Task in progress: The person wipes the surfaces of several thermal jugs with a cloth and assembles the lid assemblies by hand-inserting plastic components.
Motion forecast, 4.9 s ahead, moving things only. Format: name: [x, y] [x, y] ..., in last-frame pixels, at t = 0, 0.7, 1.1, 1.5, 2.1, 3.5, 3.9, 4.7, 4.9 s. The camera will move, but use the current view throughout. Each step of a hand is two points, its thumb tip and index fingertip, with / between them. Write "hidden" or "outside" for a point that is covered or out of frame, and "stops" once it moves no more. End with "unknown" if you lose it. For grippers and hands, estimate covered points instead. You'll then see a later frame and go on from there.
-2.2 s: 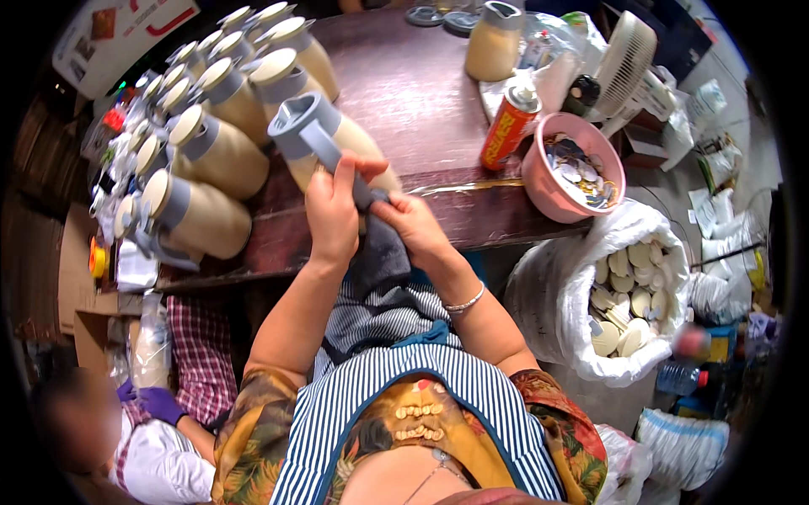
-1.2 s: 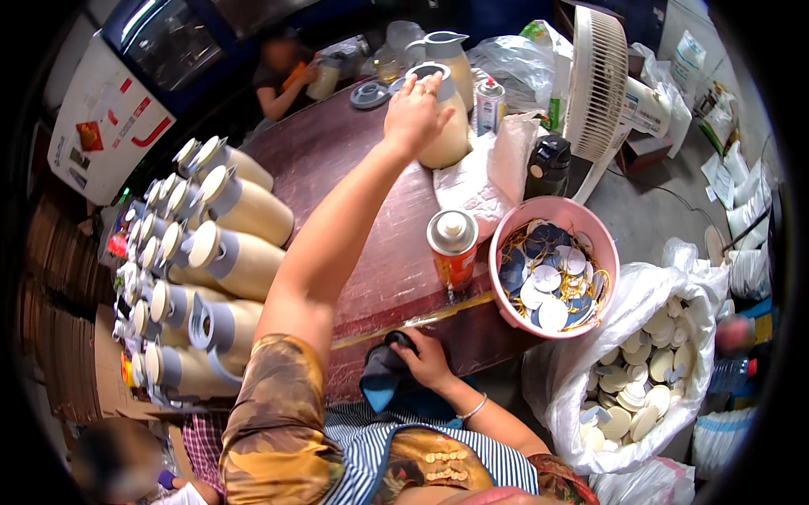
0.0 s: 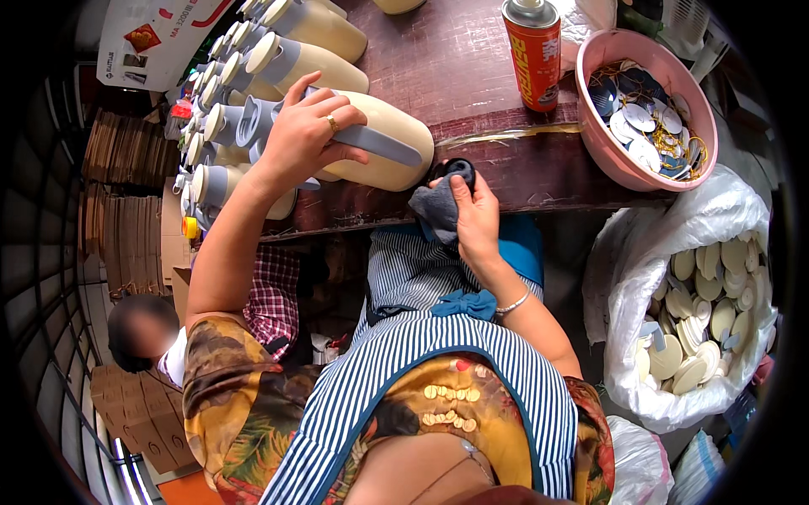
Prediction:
cream thermal jug with grey handle: [364, 141] [356, 142] [348, 164] stops
cream thermal jug with grey handle: outside outside outside [389, 12] [384, 75] [384, 83] [363, 90] stops
grey and blue cloth: [439, 205] [416, 193] [449, 203] [457, 184] [428, 144] [427, 149] [450, 174] [453, 170] [457, 173]
left hand: [367, 164]/[358, 121] [359, 176]/[357, 139] outside outside [361, 68]/[367, 46] [358, 76]/[368, 54] outside outside [425, 1]/outside
right hand: [456, 174]/[444, 172] [429, 148]/[420, 151] [477, 162]/[478, 161] [479, 139]/[469, 130] [433, 94]/[432, 89] [452, 104]/[439, 102] [470, 157]/[471, 155] [472, 157]/[472, 154] [481, 148]/[479, 148]

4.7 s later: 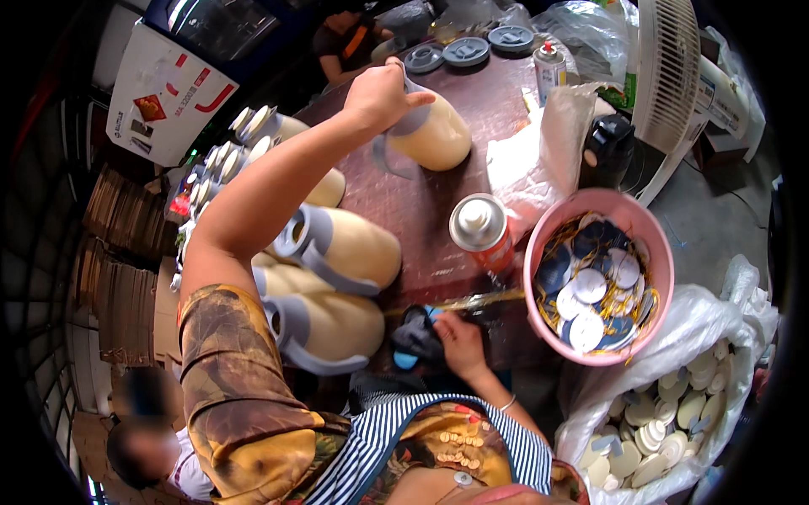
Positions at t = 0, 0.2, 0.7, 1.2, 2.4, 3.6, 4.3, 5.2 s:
cream thermal jug with grey handle: [427, 126] [411, 140] [381, 189] [383, 204] [381, 229] [378, 269] [330, 320] [380, 275]
grey and blue cloth: [416, 337] [419, 340] [405, 302] [380, 257] [412, 307] [457, 324] [442, 350] [417, 321]
left hand: [421, 103]/[398, 83] [388, 174]/[414, 125] [346, 155]/[347, 144] [346, 167]/[344, 157] [325, 194]/[328, 192] [364, 260]/[371, 253] [370, 357]/[347, 331] [374, 288]/[377, 267]
right hand: [432, 325]/[433, 319] [440, 317]/[440, 314] [432, 251]/[421, 248] [409, 218]/[399, 224] [442, 262]/[452, 265] [468, 328]/[476, 314] [489, 321]/[510, 322] [427, 316]/[435, 291]

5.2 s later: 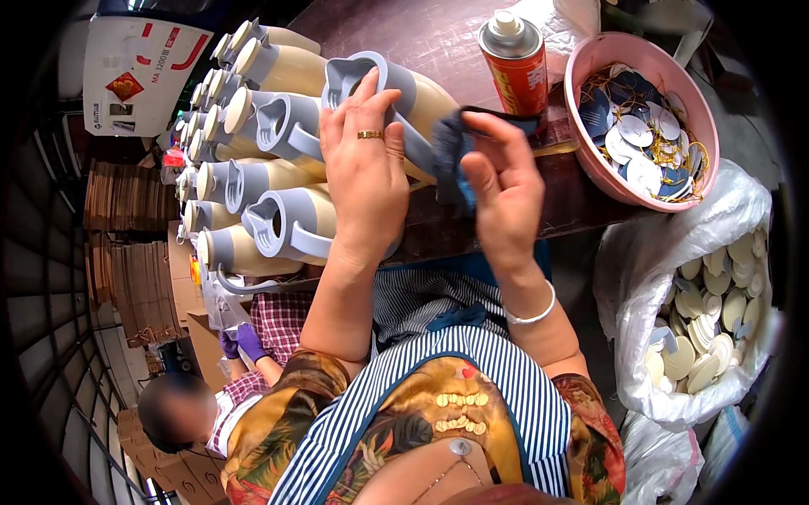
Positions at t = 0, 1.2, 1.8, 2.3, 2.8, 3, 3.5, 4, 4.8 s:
cream thermal jug with grey handle: [303, 225] [303, 225] [303, 225] [303, 225] [320, 225] [319, 235] [332, 223] [332, 223] [325, 224]
cream thermal jug with grey handle: [404, 114] [397, 101] [403, 106] [388, 95] [404, 119] stops
grey and blue cloth: [460, 154] [447, 124] [450, 162] [517, 171] [505, 203] stops
round tag with gold string: hidden hidden hidden hidden [632, 92] [658, 93] [402, 324] [375, 246] hidden
left hand: [400, 123]/[400, 100] [402, 122]/[405, 100] [405, 124]/[410, 104] [428, 140]/[415, 113] [394, 245]/[384, 220] [360, 289]/[370, 271] [391, 353]/[359, 322] [322, 261]/[321, 254] [309, 268]/[282, 253]
right hand: [471, 148]/[474, 124] [418, 150]/[418, 146] [435, 142]/[415, 158] [553, 181]/[558, 150] [641, 124]/[644, 111] [670, 86]/[670, 86] [436, 305]/[438, 290] [390, 243]/[388, 234] [314, 294]/[306, 254]

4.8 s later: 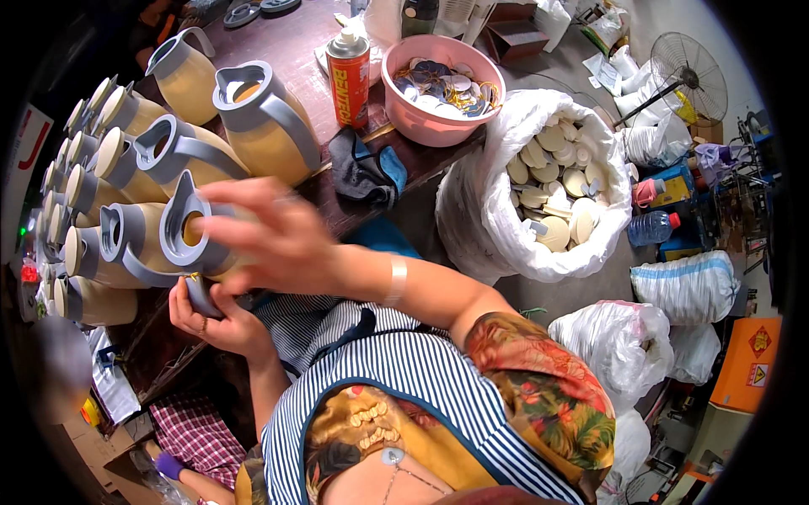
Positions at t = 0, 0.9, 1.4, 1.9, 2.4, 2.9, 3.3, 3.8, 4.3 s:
cream thermal jug with grey handle: [139, 240] [139, 240] [139, 240] [139, 240] [139, 240] [139, 240] [154, 236] [223, 236] [238, 229]
cream thermal jug with grey handle: [212, 237] [311, 275] [302, 331] [265, 290] [231, 335] [155, 335] [137, 318] stops
round tag with gold string: hidden hidden hidden hidden hidden [443, 80] [449, 67] [353, 149] [296, 291]
cream jug lid with grey lever: hidden [419, 189] [286, 326] [291, 230] [165, 301] [111, 338] [93, 323] stops
left hand: [211, 281]/[177, 279] [286, 308]/[249, 287] [281, 340]/[248, 320] [313, 308]/[277, 290] [253, 362]/[217, 362] [139, 370]/[135, 376] [167, 273]/[145, 278] [213, 332]/[205, 299] [247, 331]/[255, 336]
right hand: [237, 274]/[228, 217] [466, 188]/[475, 164] [345, 351]/[254, 310] [258, 249]/[248, 194] [218, 342]/[165, 312] [446, 91]/[451, 84] [456, 66]/[459, 67] [361, 132]/[357, 132] [302, 272]/[300, 275]

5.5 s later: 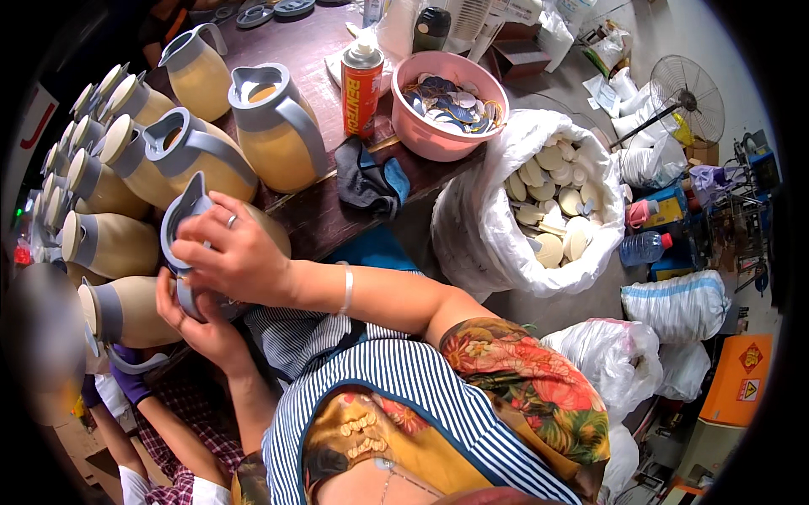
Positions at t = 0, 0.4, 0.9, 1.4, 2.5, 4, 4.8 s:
cream thermal jug with grey handle: [230, 246] [228, 255] [276, 315] [285, 349] [286, 317] [131, 295] [131, 295]
cream thermal jug with grey handle: [202, 154] [202, 154] [202, 154] [202, 154] [202, 154] [234, 208] [239, 223]
grey and blue cloth: [370, 178] [370, 178] [370, 178] [370, 178] hidden [365, 179] [295, 243]
cream jug lid with grey lever: hidden hidden [423, 222] [317, 312] [298, 276] [85, 294] [85, 294]
left hand: [193, 282]/[163, 273] [189, 299]/[171, 289] [255, 334]/[225, 306] [278, 355]/[258, 321] [268, 330]/[235, 311] [234, 170]/[217, 152] [244, 183]/[224, 160]
right hand: [193, 286]/[198, 256] [522, 174]/[538, 166] [477, 224]/[488, 179] [332, 356]/[306, 384] [271, 335]/[212, 327] [365, 148]/[371, 133] [282, 203]/[279, 177]

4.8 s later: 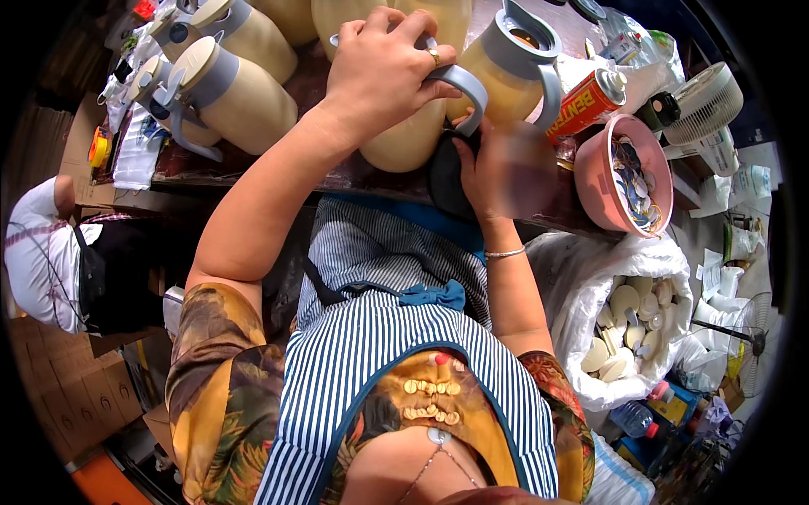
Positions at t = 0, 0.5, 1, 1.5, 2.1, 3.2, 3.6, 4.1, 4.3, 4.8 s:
cream thermal jug with grey handle: [402, 116] [397, 117] [383, 108] [358, 103] [303, 132] [358, 147] [357, 235] [369, 116] [387, 106] [382, 108]
grey and blue cloth: [453, 177] [464, 193] [572, 167] [546, 172] stops
round tag with gold string: hidden hidden hidden hidden hidden hidden hidden hidden [636, 206] [518, 212]
cream jug lid with grey lever: hidden hidden hidden [642, 303] [386, 117] [463, 123] [421, 226] [359, 72] [379, 65] [391, 58]
left hand: [447, 88]/[446, 55] [443, 91]/[443, 57] [345, 118]/[375, 115] [355, 169]/[354, 144] [358, 218]/[326, 206] [382, 218]/[362, 198] [361, 245]/[332, 217] [347, 176]/[334, 177] [370, 180]/[351, 166] [468, 254]/[469, 205]
right hand: [453, 133]/[470, 111] [473, 167]/[478, 153] [534, 192]/[544, 178] [634, 304]/[654, 295] [404, 185]/[429, 103] [401, 147]/[410, 81] [398, 257]/[382, 192] [635, 192]/[641, 186] [634, 199]/[641, 192] [526, 206]/[534, 197]

